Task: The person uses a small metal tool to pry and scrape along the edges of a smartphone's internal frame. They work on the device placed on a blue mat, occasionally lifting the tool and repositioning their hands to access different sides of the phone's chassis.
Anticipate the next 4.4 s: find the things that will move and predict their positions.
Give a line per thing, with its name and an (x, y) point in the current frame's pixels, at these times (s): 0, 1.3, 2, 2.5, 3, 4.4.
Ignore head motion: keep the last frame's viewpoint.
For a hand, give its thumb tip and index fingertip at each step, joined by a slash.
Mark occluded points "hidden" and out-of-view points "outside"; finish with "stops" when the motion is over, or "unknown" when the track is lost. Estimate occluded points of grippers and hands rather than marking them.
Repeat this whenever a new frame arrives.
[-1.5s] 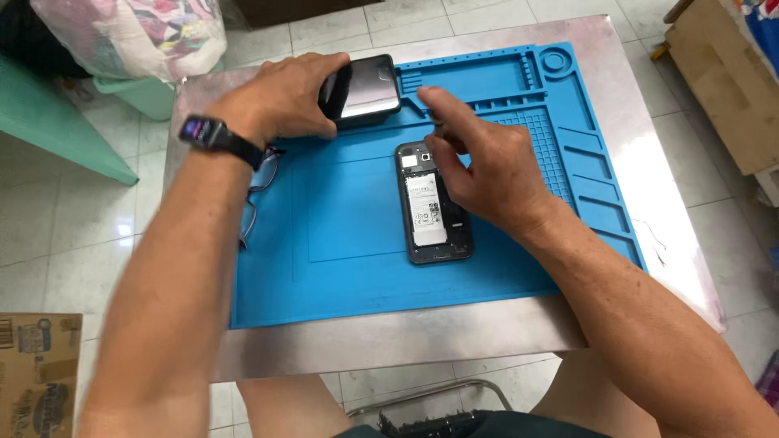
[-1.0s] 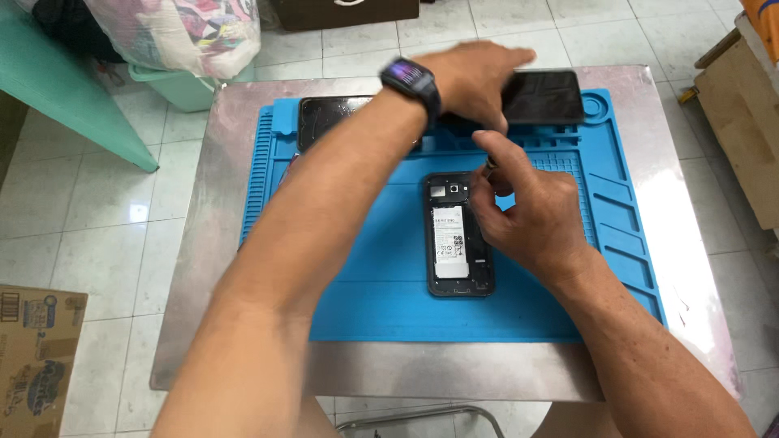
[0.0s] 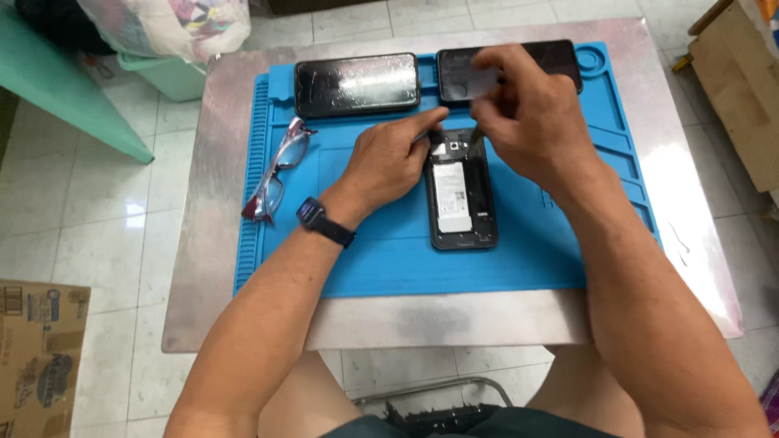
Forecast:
small metal precision screwdriver: (486, 114) (453, 130) (430, 125) (451, 115) (435, 104) hidden
left hand: (422, 140)/(448, 109) (415, 131)/(446, 119) (409, 135)/(441, 128) (407, 125)/(430, 108) (408, 133)/(437, 119) (405, 131)/(437, 119)
right hand: (483, 101)/(477, 69) (451, 117)/(449, 85) (427, 109)/(409, 72) (446, 108)/(438, 63) (423, 107)/(414, 70) (432, 112)/(419, 72)

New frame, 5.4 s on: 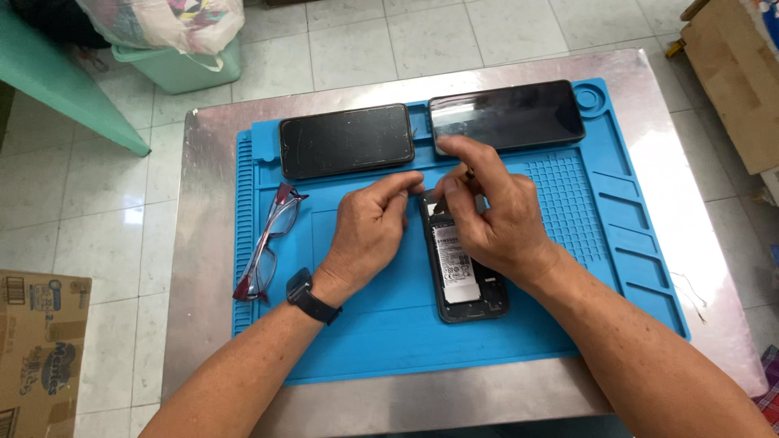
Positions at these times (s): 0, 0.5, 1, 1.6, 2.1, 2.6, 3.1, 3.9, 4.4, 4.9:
small metal precision screwdriver: (463, 179) (453, 177) hidden hidden hidden hidden (439, 190) (544, 166) (515, 173) (511, 170)
left hand: (398, 192)/(426, 177) (401, 186)/(424, 166) (401, 184)/(429, 172) (401, 188)/(417, 195) (402, 188)/(429, 171) (402, 187)/(426, 177) (401, 184)/(421, 161) (403, 185)/(424, 167) stops
right hand: (451, 178)/(439, 141) (446, 177)/(434, 139) (421, 199)/(396, 173) (425, 207)/(395, 171) (429, 205)/(405, 161) (422, 205)/(402, 169) (423, 199)/(412, 156) (548, 143)/(562, 98) (514, 161)/(518, 124) (509, 160)/(509, 121)

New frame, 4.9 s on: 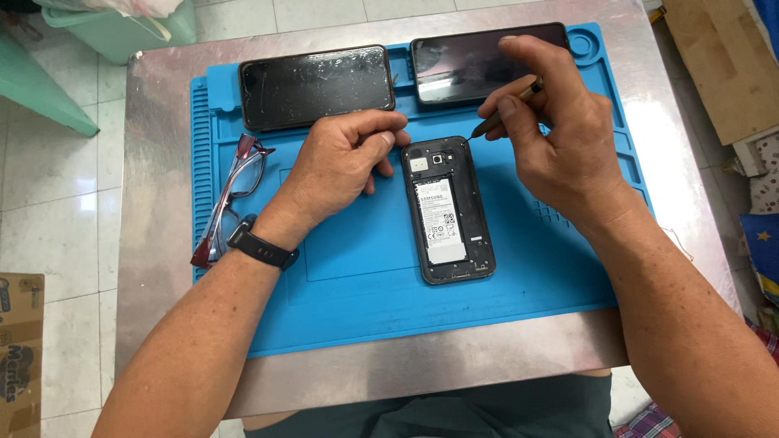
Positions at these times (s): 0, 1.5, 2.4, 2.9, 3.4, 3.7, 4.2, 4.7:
small metal precision screwdriver: (505, 109) (473, 114) (478, 112) (489, 104) (484, 105) (488, 106) (486, 112) (482, 106)
right hand: (504, 100)/(506, 49) (472, 96)/(447, 27) (476, 107)/(447, 51) (480, 89)/(478, 44) (482, 86)/(460, 51) (479, 84)/(467, 65) (479, 90)/(453, 64) (474, 90)/(466, 68)

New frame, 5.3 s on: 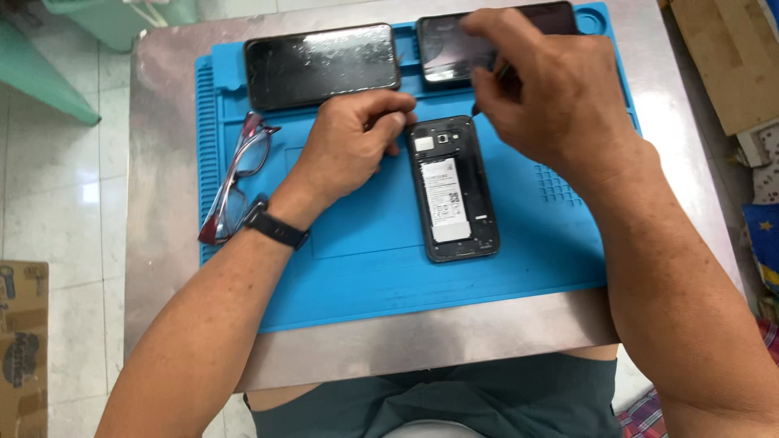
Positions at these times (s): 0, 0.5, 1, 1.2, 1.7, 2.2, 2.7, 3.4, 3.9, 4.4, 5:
small metal precision screwdriver: (494, 83) (499, 107) (526, 139) (518, 138) (511, 148) (516, 160) (493, 156) (505, 169) hidden hidden hidden
left hand: (398, 117)/(417, 104) (396, 117)/(414, 106) (394, 117)/(415, 106) (395, 117)/(416, 106) (394, 127)/(414, 114) (394, 130)/(414, 115) (396, 130)/(413, 111) (394, 137)/(415, 120) (393, 139)/(414, 123) (395, 138)/(416, 121) (400, 141)/(415, 130)
right hand: (483, 69)/(470, 27) (475, 88)/(466, 50) (504, 107)/(496, 91) (500, 108)/(487, 94) (494, 119)/(481, 101) (504, 147)/(485, 129) (488, 148)/(453, 102) (506, 163)/(454, 109) (501, 151)/(463, 104) (500, 155)/(463, 113) (491, 161)/(447, 117)

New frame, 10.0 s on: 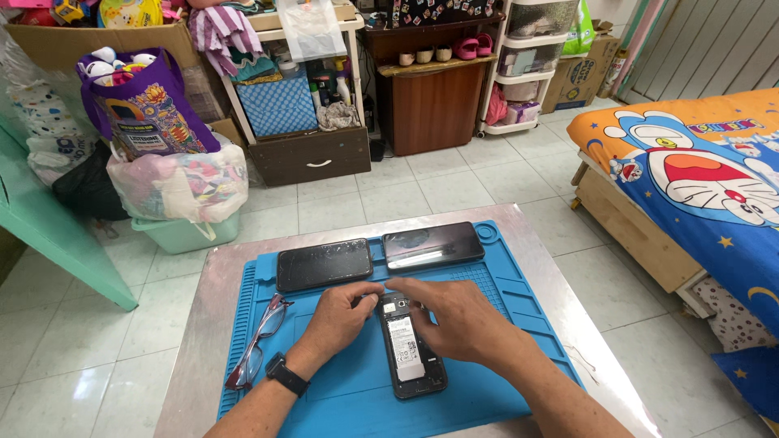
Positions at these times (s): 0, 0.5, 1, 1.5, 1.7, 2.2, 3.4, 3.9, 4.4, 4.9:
small metal precision screwdriver: hidden hidden hidden (420, 255) (422, 251) (428, 261) (415, 260) (411, 264) stops
left hand: (375, 296)/(386, 293) (372, 296)/(386, 287) (374, 287)/(386, 278) (371, 260)/(381, 252) (370, 262)/(381, 255) (370, 267)/(380, 259) (369, 265)/(378, 259) (368, 267)/(378, 260) (370, 249)/(376, 253) (374, 262)/(379, 257)
right hand: (419, 310)/(389, 282) (423, 294)/(397, 260) (428, 293)/(396, 259) (416, 252)/(392, 227) (415, 249)/(406, 231) (418, 260)/(396, 232) (408, 261)/(391, 243) (402, 265)/(386, 245) stops

